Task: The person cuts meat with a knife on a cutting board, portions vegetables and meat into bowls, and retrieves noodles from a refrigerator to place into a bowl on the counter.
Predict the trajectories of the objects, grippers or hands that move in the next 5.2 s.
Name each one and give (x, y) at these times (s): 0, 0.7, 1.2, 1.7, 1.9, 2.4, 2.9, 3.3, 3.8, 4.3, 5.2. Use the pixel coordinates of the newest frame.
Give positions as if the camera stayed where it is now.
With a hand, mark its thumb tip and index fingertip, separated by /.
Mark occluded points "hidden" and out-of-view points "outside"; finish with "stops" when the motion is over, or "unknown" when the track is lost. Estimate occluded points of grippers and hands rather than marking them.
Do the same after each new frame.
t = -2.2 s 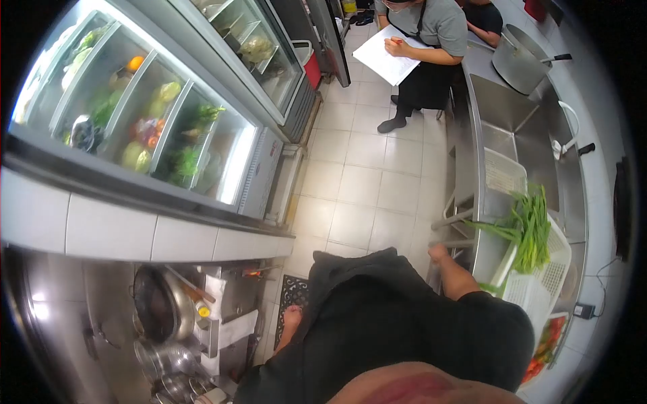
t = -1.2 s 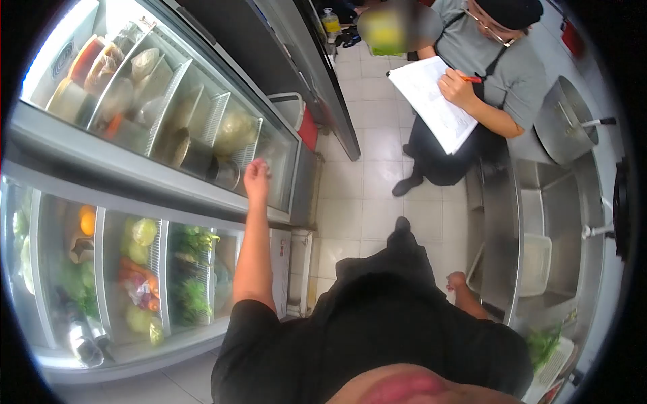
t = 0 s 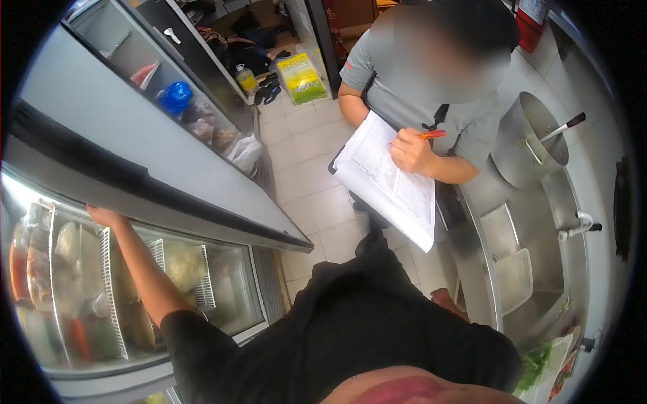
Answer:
glass refrigerator door: (126, 288) (126, 288) (136, 300) (149, 288) (150, 308) outside outside outside outside outside outside
left hand: (97, 192)/(95, 191) (117, 184)/(120, 182) (129, 201)/(128, 191) (151, 221)/(147, 215) (161, 248)/(161, 245) outside outside outside outside outside outside
right hand: (430, 293)/(430, 295) (431, 238)/(431, 239) (439, 240)/(439, 240) (434, 237)/(436, 237) (428, 238)/(433, 237) (400, 235)/(400, 236) (317, 270)/(317, 266) (169, 295)/(164, 282) (119, 276)/(112, 264) (116, 282)/(110, 272) (260, 296)/(256, 287)

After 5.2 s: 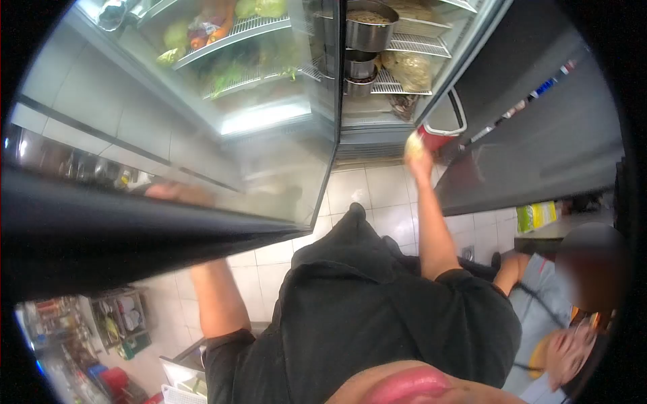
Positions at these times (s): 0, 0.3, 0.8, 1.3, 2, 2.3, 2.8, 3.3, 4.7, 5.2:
glass refrigerator door: (202, 131) (340, 139) (316, 187) (316, 187) hidden hidden hidden hidden hidden hidden
block of yellow noodles: (413, 147) (393, 235) (345, 248) (168, 234) (129, 302) (114, 313) (101, 330) (87, 323) (92, 335) (96, 356)
clear plastic bag: (413, 147) (393, 235) (345, 247) (166, 235) (127, 304) (114, 318) (106, 336) (85, 325) (90, 336) (96, 359)
small steel bowl: hidden hidden hidden hidden (87, 333) (87, 333) (87, 333) (87, 333) (94, 346) (107, 379)
small steel bowl: hidden hidden hidden hidden hidden hidden (89, 332) (89, 332) (95, 346) (107, 379)
left hand: (159, 208)/(171, 203) (258, 221)/(267, 200) (234, 259)/(234, 244) (154, 271)/(157, 266) (123, 316)/(122, 315) (112, 331)/(111, 331) (108, 350)/(109, 350) (105, 357)/(106, 356) (97, 352)/(97, 352) (111, 383)/(111, 383)
right hand: (409, 154)/(416, 150) (388, 246)/(395, 243) (341, 262)/(342, 256) (158, 239)/(158, 241) (120, 306)/(124, 307) (106, 317)/(112, 320) (97, 332)/(98, 331) (80, 324)/(82, 326) (86, 338)/(88, 338) (92, 359)/(93, 360)

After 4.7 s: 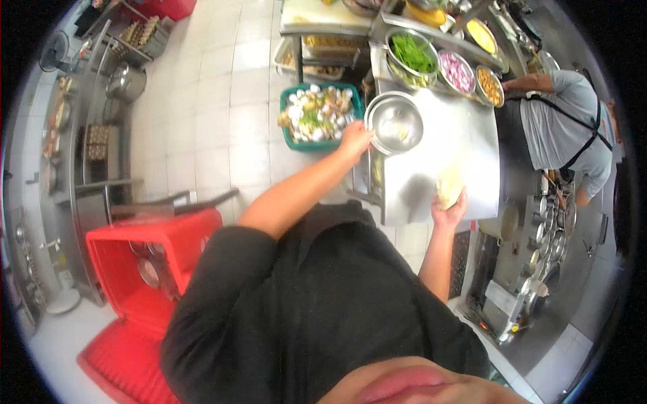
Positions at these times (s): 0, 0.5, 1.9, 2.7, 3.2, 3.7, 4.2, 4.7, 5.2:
block of yellow noodles: (449, 186) (344, 98) outside outside outside stops
clear plastic bag: (449, 176) (325, 82) outside outside stops
small steel bowl: (395, 124) (211, 88) outside outside outside outside outside outside outside
small steel bowl: (390, 122) (225, 91) outside outside outside outside stops
left hand: (373, 130)/(372, 128) (205, 111)/(204, 111) outside outside outside outside outside outside outside
right hand: (464, 186)/(454, 174) (349, 88)/(337, 83) outside outside outside outside outside outside outside

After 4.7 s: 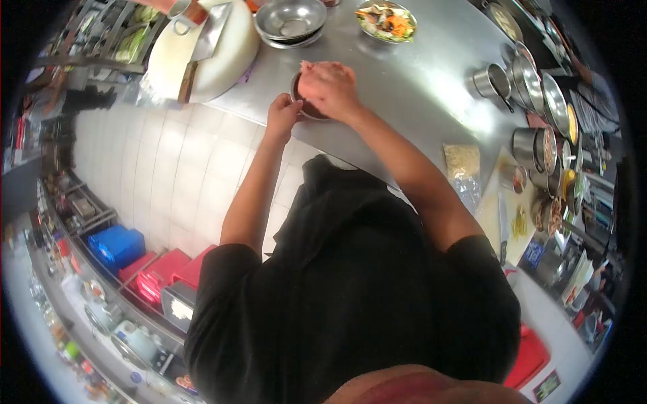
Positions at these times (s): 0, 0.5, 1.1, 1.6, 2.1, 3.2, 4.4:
block of yellow noodles: (462, 161) (462, 161) (458, 158) (496, 140) (426, 133) (396, 66) (402, 31)
clear plastic bag: (464, 177) (464, 177) (460, 179) (479, 144) (426, 129) (513, 129) hidden
small steel bowl: (319, 94) (376, 123) (413, 115) (436, 133) (431, 136) (400, 68) (402, 33)
pink cloth: (326, 83) (395, 139) (436, 184) (436, 184) (436, 184) (436, 184) (459, 198)
left hand: (300, 100)/(295, 104) (345, 111)/(341, 110) (386, 111)/(381, 113) (412, 129)/(408, 127) (411, 134)/(407, 133) (385, 81)/(384, 75) (461, 214)/(473, 210)
right hand: (314, 90)/(310, 74) (396, 171)/(394, 165) (463, 173)/(466, 148) (502, 135)/(505, 126) (440, 130)/(438, 127) (534, 183)/(536, 183) (507, 270)/(504, 272)

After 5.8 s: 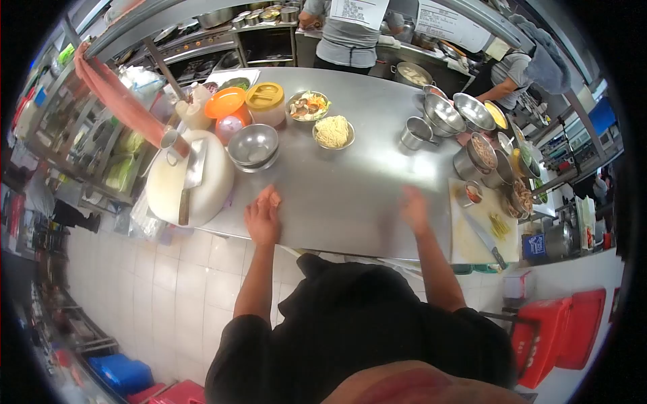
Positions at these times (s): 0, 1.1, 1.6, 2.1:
pink cloth: (269, 200) (274, 199) (292, 205) (298, 234)
left hand: (274, 208)/(268, 197) (276, 207)/(270, 198) (291, 211)/(288, 196) (294, 243)/(292, 229)
right hand: (404, 199)/(405, 189) (396, 230)/(400, 222) (399, 233)/(403, 226) (410, 288)/(417, 278)

